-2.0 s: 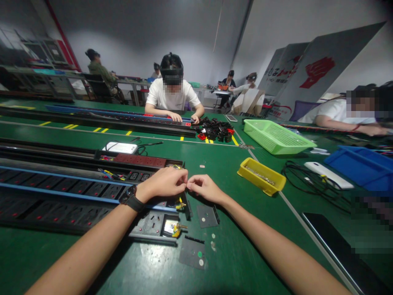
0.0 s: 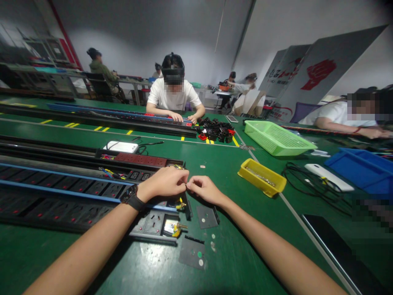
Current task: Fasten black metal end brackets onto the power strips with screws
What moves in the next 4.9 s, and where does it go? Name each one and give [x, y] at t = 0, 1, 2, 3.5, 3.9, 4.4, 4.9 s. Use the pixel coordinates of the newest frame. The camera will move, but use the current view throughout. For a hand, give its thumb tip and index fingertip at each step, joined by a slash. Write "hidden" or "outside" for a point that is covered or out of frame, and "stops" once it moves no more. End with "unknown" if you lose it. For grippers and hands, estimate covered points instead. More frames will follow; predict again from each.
black metal end bracket: [208, 216] [208, 216] [208, 216] [208, 216] [207, 218] [208, 211] [209, 205]
right hand: [186, 185]/[190, 192] [186, 184]/[190, 190] [186, 184]/[189, 190] [191, 181]/[194, 188] [210, 215]/[214, 211] [209, 208]/[215, 203] [205, 194]/[214, 195]

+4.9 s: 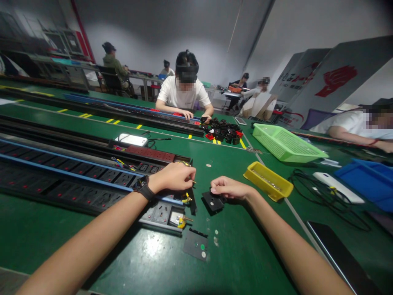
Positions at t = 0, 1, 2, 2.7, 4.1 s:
black metal end bracket: [213, 202] [213, 203] [212, 200] [212, 201] [206, 191]
right hand: [210, 191]/[219, 193] [209, 194]/[218, 195] [209, 199]/[220, 194] [209, 200]/[220, 194] [209, 188]/[203, 183]

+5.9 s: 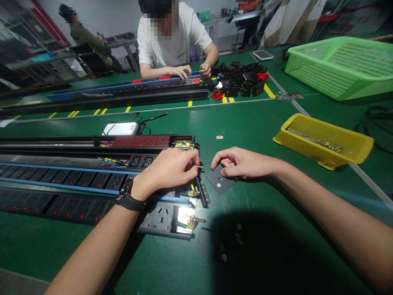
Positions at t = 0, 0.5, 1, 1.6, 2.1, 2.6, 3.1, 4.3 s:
right hand: [224, 176]/[213, 171] [218, 178]/[213, 173] [226, 178]/[236, 178] [203, 230]/[199, 218] [203, 230]/[205, 235] [203, 237]/[209, 246] [202, 228]/[202, 229] [201, 225]/[200, 223]

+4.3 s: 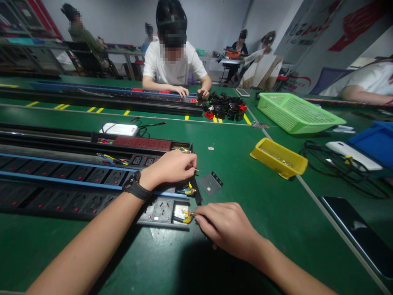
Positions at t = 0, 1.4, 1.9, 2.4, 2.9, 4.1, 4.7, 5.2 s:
black metal end bracket: [211, 184] [211, 184] [211, 184] [211, 184] [210, 184] [218, 179] [226, 170] [223, 169]
right hand: [198, 218]/[195, 217] [198, 218]/[195, 219] [198, 219]/[195, 220] [197, 220]/[195, 219] [220, 186]/[217, 185] [230, 175]/[223, 174] [232, 175]/[229, 176] [230, 176]/[226, 175]

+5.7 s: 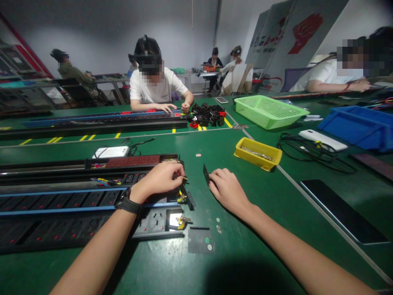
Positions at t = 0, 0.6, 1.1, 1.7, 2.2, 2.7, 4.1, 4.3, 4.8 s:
black metal end bracket: [207, 175] [186, 174] stops
left hand: [180, 177]/[182, 179] [180, 178]/[182, 180] [179, 178]/[179, 180] [180, 176]/[182, 177] [180, 165]/[180, 167] [189, 180]/[186, 166] [177, 172]/[170, 180] [178, 172]/[171, 180] [173, 199]/[166, 209]
right hand: [211, 181]/[207, 181] [191, 187]/[189, 188] [188, 188]/[190, 185] [189, 191]/[184, 175] [189, 194]/[182, 175] [190, 193]/[182, 175] [196, 178]/[193, 174] [196, 176]/[194, 173] [205, 193]/[199, 190]

